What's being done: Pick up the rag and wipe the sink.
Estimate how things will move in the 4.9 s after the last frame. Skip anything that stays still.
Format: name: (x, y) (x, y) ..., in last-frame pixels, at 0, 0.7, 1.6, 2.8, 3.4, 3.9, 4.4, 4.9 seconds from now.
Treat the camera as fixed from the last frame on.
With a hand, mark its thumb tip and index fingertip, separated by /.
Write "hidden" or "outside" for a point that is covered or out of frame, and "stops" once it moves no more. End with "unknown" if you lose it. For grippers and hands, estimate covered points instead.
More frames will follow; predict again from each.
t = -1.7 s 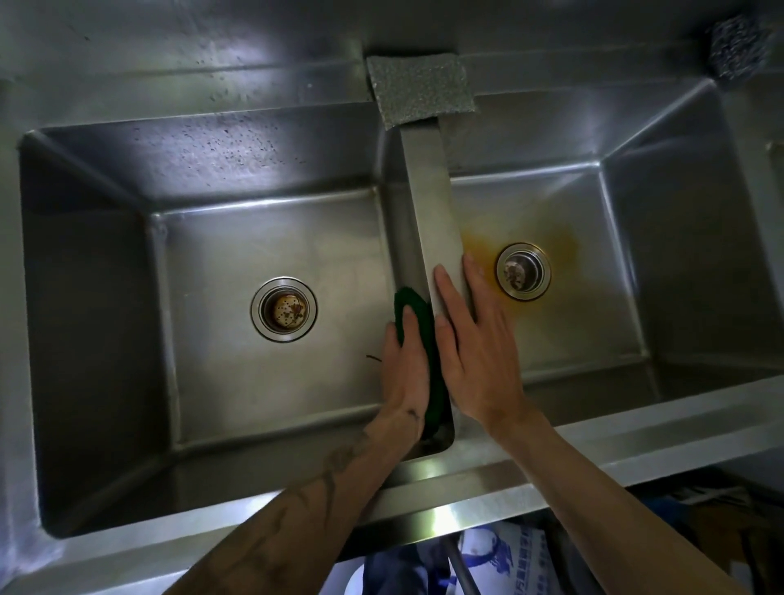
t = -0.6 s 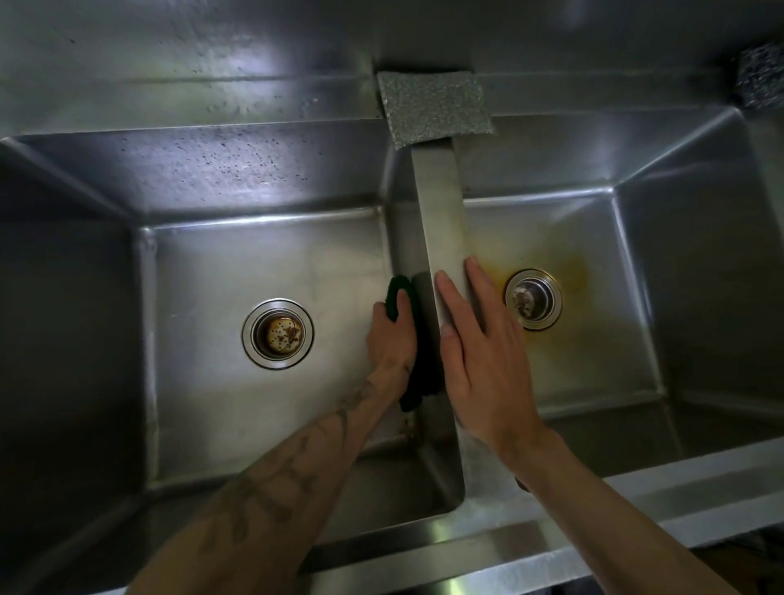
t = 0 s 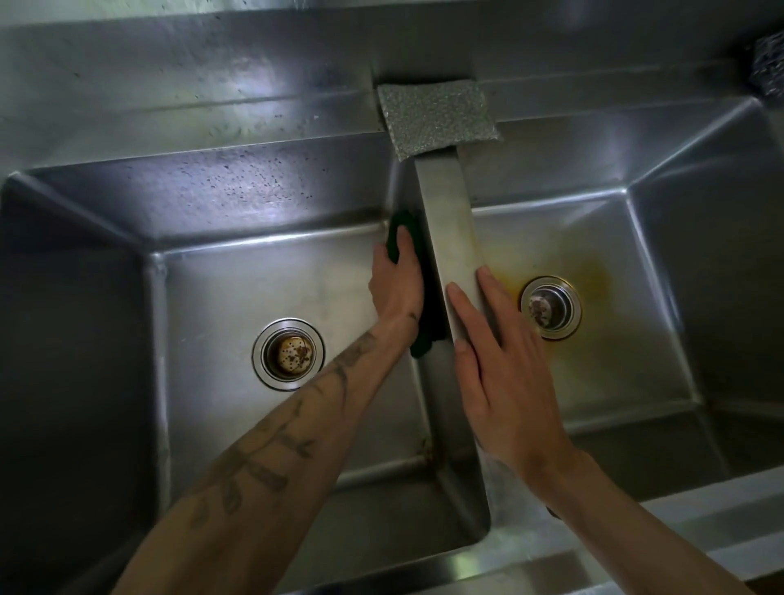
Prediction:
dark green rag: (418, 282) (404, 260) (421, 330) (435, 438) (439, 441) (499, 496) (711, 330) (490, 238)
left hand: (400, 231)/(409, 244) (387, 218)/(381, 229) (410, 284)/(423, 300) (432, 393)/(428, 386) (429, 394)/(423, 397) (506, 422)/(513, 435) (529, 329)/(485, 297) (499, 280)/(458, 240)
right hand: (464, 336)/(461, 285) (467, 334)/(461, 285) (462, 337)/(461, 288) (464, 335)/(462, 285) (465, 337)/(461, 287) (560, 437)/(501, 447) (708, 268)/(697, 300) (534, 227)/(527, 216)

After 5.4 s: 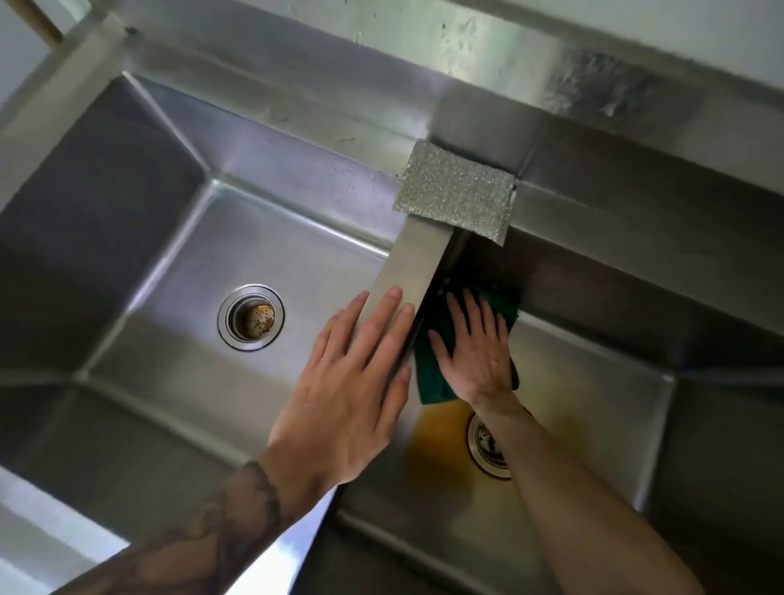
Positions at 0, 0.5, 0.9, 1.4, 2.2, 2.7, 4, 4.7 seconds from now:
dark green rag: (466, 343) (473, 351) (480, 346) (451, 359) (474, 346) (457, 371) (437, 476) (423, 482)
right hand: (436, 332)/(454, 300) (438, 350)/(461, 319) (447, 333)/(478, 307) (416, 354)/(440, 322) (437, 340)/(464, 308) (418, 372)/(448, 340) (410, 513)/(399, 467) (395, 519)/(381, 475)

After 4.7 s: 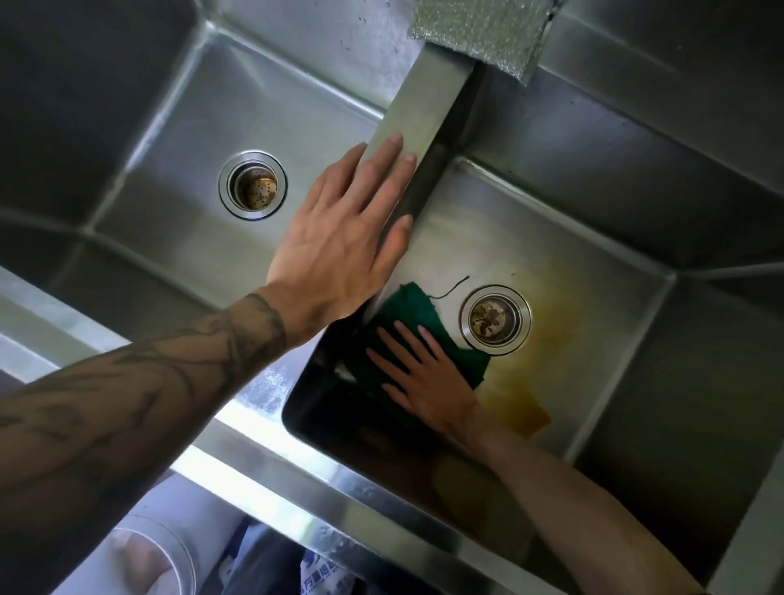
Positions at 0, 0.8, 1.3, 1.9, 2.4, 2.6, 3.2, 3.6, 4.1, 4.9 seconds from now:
dark green rag: (414, 353) (479, 386) (550, 402) (546, 427) (552, 425) (502, 406) (486, 401) (563, 393) (580, 343) (590, 333)
left hand: (405, 214)/(400, 154) (394, 241)/(388, 173) stops
right hand: (385, 380)/(375, 344) (449, 406)/(447, 367) (522, 394)/(543, 364) (525, 405)/(564, 392) (517, 414)/(544, 381) (470, 421)/(473, 381) (463, 429)/(455, 389) (528, 383)/(551, 352) (548, 324)/(580, 305) (568, 309)/(604, 299)

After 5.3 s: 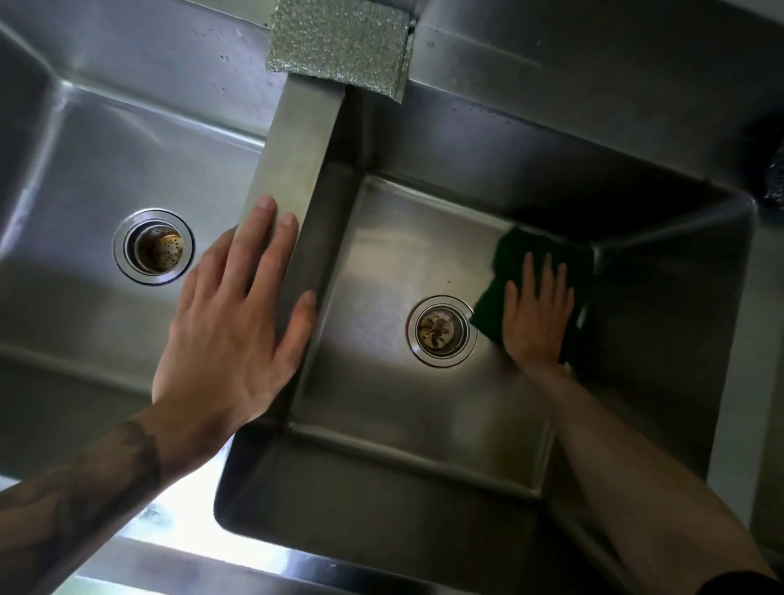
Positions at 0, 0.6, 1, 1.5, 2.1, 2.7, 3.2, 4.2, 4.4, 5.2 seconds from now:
dark green rag: (537, 294) (545, 293) (498, 271) (455, 259) (461, 264) (345, 220) (344, 191) (333, 248) (327, 258) (310, 319)
left hand: (302, 291)/(277, 218) (302, 292)/(276, 219) (301, 292)/(276, 219) (302, 292)/(277, 218) (303, 294)/(279, 218) (280, 270)/(284, 217) stops
right hand: (514, 285)/(534, 259) (528, 279)/(550, 260) (474, 263)/(488, 235) (423, 249)/(444, 220) (436, 247)/(460, 227) (366, 189)/(369, 171) (350, 168)/(369, 140) (342, 215)/(354, 195) (331, 230)/(344, 201) (317, 285)/(329, 261)

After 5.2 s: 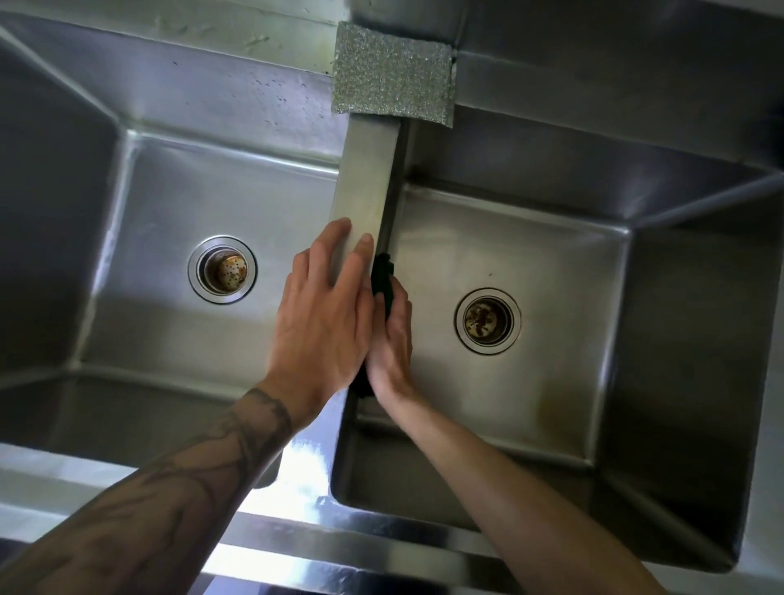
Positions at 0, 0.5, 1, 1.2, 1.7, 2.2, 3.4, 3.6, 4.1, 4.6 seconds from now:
dark green rag: (376, 321) (370, 354) (363, 395) (370, 366) (384, 426) (407, 463) (501, 478) (528, 494) (543, 497) (566, 509)
left hand: (361, 279)/(357, 244) (362, 278)/(359, 242) (358, 276)/(359, 241) (357, 278)/(358, 244) (356, 459)/(322, 403) (346, 460)/(319, 405) (479, 485)/(438, 437) (476, 486)/(435, 441) (478, 487)/(436, 447) (476, 487)/(435, 450)
right hand: (381, 290)/(386, 267) (376, 315)/(381, 289) (367, 350)/(373, 326) (367, 331)/(376, 313) (369, 408)/(368, 386) (388, 446)/(369, 428) (462, 467)/(442, 445) (492, 480)/(464, 471) (523, 488)/(495, 472) (558, 505)/(525, 488)

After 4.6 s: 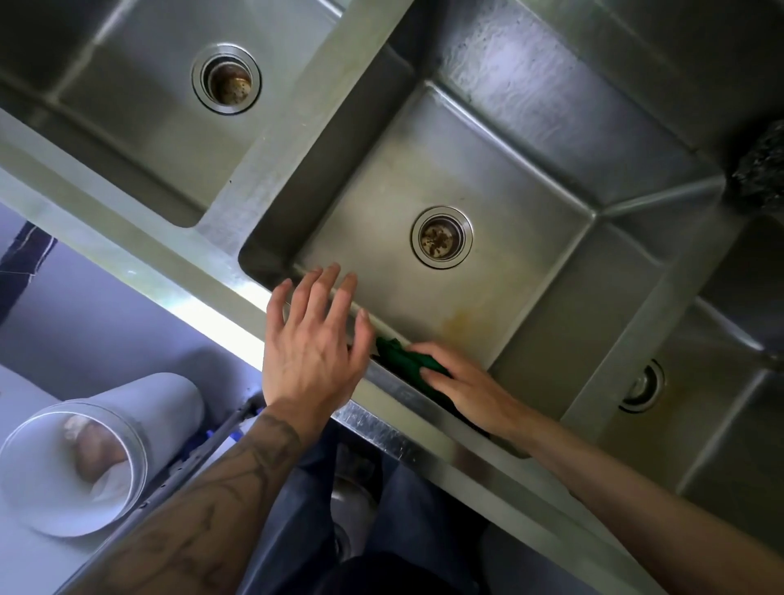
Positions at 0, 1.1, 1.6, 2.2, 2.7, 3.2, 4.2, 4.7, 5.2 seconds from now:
dark green rag: (426, 378) (445, 382) (446, 384) (443, 385) (476, 343) (520, 327) (474, 314) (479, 358) (516, 371)
left hand: (359, 306)/(340, 277) (359, 307)/(339, 279) (359, 306)/(340, 282) (358, 310)/(340, 285) (429, 344)/(443, 288) (499, 311)/(496, 292) (471, 330)/(484, 293) (476, 383)/(485, 364) (540, 336)/(525, 349)
right hand: (421, 372)/(402, 352) (432, 368)/(414, 349) (437, 368)/(418, 350) (432, 364)/(415, 349) (455, 351)/(461, 313) (539, 337)/(548, 315) (613, 335)/(646, 307) (616, 335)/(652, 307) (631, 339)/(651, 308)

